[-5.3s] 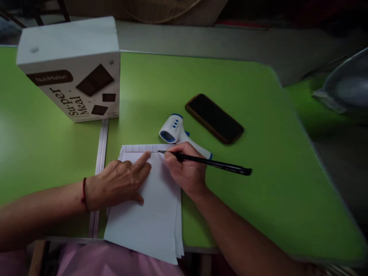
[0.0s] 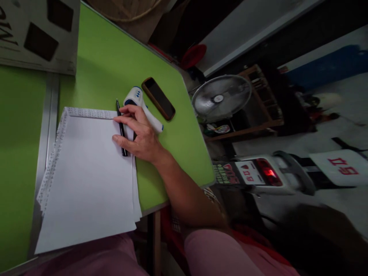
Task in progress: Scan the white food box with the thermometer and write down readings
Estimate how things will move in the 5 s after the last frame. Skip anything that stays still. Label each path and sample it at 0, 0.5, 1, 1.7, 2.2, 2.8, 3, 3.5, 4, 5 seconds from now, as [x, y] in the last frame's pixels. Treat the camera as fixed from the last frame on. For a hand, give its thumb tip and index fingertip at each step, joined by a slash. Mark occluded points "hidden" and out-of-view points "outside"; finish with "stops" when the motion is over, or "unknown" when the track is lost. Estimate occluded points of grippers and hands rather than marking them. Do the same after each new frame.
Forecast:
black pen: [121, 128] [121, 129] [120, 132] [122, 132] [130, 121] [144, 117] [148, 116] [154, 118] [153, 122] [137, 129]
stack of white paper sheets: [91, 176] [91, 176] [91, 176] [102, 180] [108, 176] [110, 162] [110, 160] [111, 152] [110, 148] [108, 191]
right hand: [114, 137]/[112, 122] [114, 137]/[111, 123] [113, 140]/[111, 124] [114, 141]/[110, 124] [118, 131]/[117, 107] [131, 116]/[132, 114] [134, 115]/[135, 112] [142, 110]/[140, 110] [137, 113]/[140, 110] [123, 127]/[119, 112]

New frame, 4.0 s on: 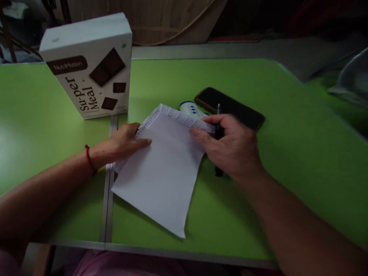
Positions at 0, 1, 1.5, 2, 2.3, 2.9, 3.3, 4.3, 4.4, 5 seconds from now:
white Super Meal food box: [91, 67] [91, 67] [91, 67] [91, 67] [91, 67] [91, 67] [93, 75] [143, 117] [142, 117] [138, 121]
white and blue infrared thermometer: [194, 112] [194, 112] [194, 112] [194, 112] [194, 112] [194, 112] [194, 112] [194, 112] [203, 108] [235, 107]
black pen: [219, 138] [193, 148] [227, 136] [253, 129] [193, 124] [176, 143] [179, 149] hidden hidden hidden
stack of white paper sheets: [160, 166] [160, 207] [149, 202] stops
left hand: [153, 144]/[149, 140] [149, 215]/[158, 171] [142, 213]/[150, 169] [146, 234]/[164, 171] [145, 233]/[164, 171] unknown
right hand: [192, 130]/[197, 125] [175, 146]/[170, 131] [217, 128]/[224, 102] [210, 136]/[235, 98] [174, 144]/[165, 132] [168, 158]/[167, 142] [167, 162]/[166, 143] unknown

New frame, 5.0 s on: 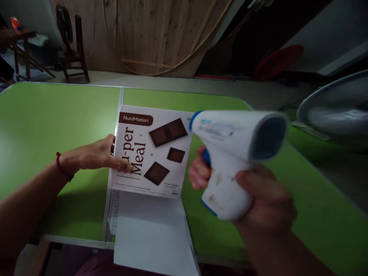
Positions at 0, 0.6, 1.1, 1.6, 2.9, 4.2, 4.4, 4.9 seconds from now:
white Super Meal food box: [152, 152] [155, 147] [156, 147] [156, 148] [162, 146] [115, 106] stops
white and blue infrared thermometer: [230, 157] [192, 169] [190, 168] [190, 169] [198, 144] [203, 154] stops
black pen: hidden hidden hidden hidden hidden [195, 161] [195, 160] [218, 168]
left hand: [135, 174]/[147, 159] [140, 172]/[149, 157] [140, 173]/[149, 156] [140, 175]/[148, 156] [138, 177]/[152, 159] [118, 127]/[94, 104] [184, 216]/[173, 167] [182, 252]/[176, 184]
right hand: [220, 160]/[198, 153] [193, 187]/[171, 182] [194, 188]/[169, 181] [196, 191]/[172, 183] [179, 155]/[176, 156] [187, 151]/[175, 145] [187, 151]/[174, 145] [181, 159]/[183, 157]

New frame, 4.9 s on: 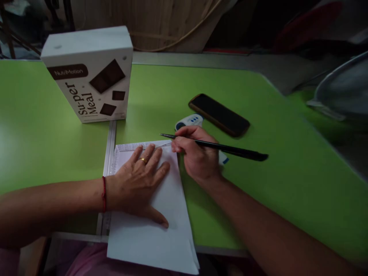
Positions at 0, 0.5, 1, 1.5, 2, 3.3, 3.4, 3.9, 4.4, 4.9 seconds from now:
black pen: [213, 146] [202, 141] [200, 140] [201, 140] [201, 140] [202, 139] [203, 139] [209, 138] stops
right hand: [173, 138]/[175, 137] [166, 140]/[168, 141] [166, 139]/[166, 142] [166, 139]/[166, 143] [167, 138]/[167, 141] [168, 138]/[169, 141] [168, 139]/[169, 141] [172, 137]/[172, 140] stops

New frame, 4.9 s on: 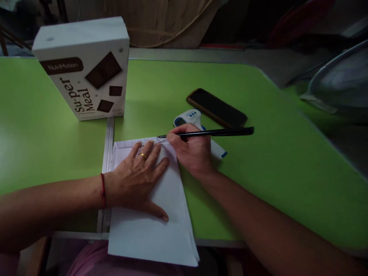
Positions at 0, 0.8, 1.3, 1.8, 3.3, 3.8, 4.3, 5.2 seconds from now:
white Super Meal food box: [87, 70] [87, 70] [87, 70] [87, 70] [87, 70] [147, 108] [142, 130] [142, 130]
white and blue infrared thermometer: [195, 122] [195, 122] [195, 122] [195, 122] [195, 122] [193, 118] [192, 116] [207, 143]
black pen: [205, 133] [204, 133] [204, 134] [203, 134] [184, 152] hidden hidden hidden
left hand: [168, 224]/[166, 159] [167, 224]/[166, 160] [167, 224]/[166, 161] [168, 223]/[166, 160] [62, 99]/[74, 60] [106, 132]/[128, 119] [116, 140]/[133, 134] [119, 143]/[132, 138]
right hand: [170, 133]/[170, 136] [169, 134]/[169, 137] [169, 134]/[169, 136] [168, 134]/[168, 136] [163, 157]/[161, 142] unknown

